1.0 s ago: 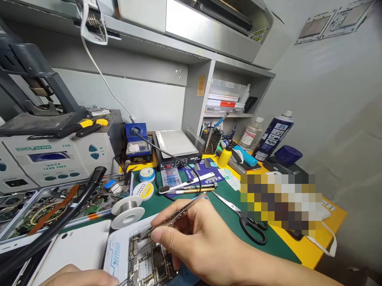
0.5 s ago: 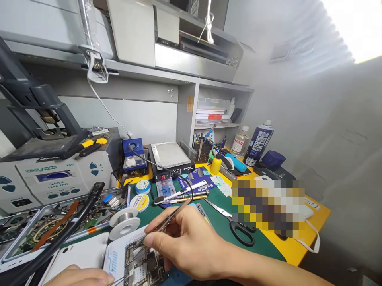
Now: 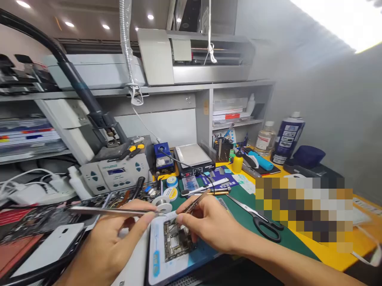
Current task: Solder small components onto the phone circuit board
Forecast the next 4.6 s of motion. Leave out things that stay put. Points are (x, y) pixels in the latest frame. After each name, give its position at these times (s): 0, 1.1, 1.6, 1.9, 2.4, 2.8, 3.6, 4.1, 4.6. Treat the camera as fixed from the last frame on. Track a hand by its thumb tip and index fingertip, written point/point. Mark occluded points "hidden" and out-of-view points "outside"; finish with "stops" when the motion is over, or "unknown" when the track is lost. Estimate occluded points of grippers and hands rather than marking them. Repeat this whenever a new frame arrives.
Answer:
curved-tip metal tweezers: (116, 212) (126, 231) (128, 231) (127, 232) (126, 233) (127, 233) (110, 219) (108, 206) (107, 194)
metal tweezers with perforated grip: (190, 207) (198, 202) (198, 204) (198, 206) (198, 205) (199, 205) (201, 193) (214, 179) (224, 171)
left hand: (152, 217)/(157, 210) (159, 228)/(168, 221) (160, 227)/(169, 223) (160, 227)/(170, 222) (160, 226)/(170, 222) (159, 229)/(169, 224) (148, 217)/(154, 214) (139, 204)/(141, 202) (132, 193)/(131, 193)
right hand: (174, 217)/(174, 224) (183, 208)/(188, 219) (183, 210)/(186, 223) (182, 210)/(187, 226) (183, 209)/(188, 225) (183, 208)/(189, 225) (186, 197)/(193, 212) (206, 172)/(206, 185) (213, 164)/(209, 174)

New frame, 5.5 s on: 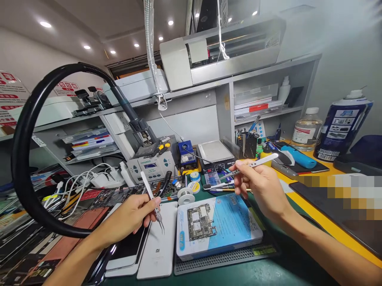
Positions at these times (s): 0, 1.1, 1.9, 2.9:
curved-tip metal tweezers: (152, 200) (165, 212) hidden hidden
left hand: (161, 196)/(153, 216) (170, 221)/(156, 228) (177, 242)/(193, 233) (178, 221)/(188, 209)

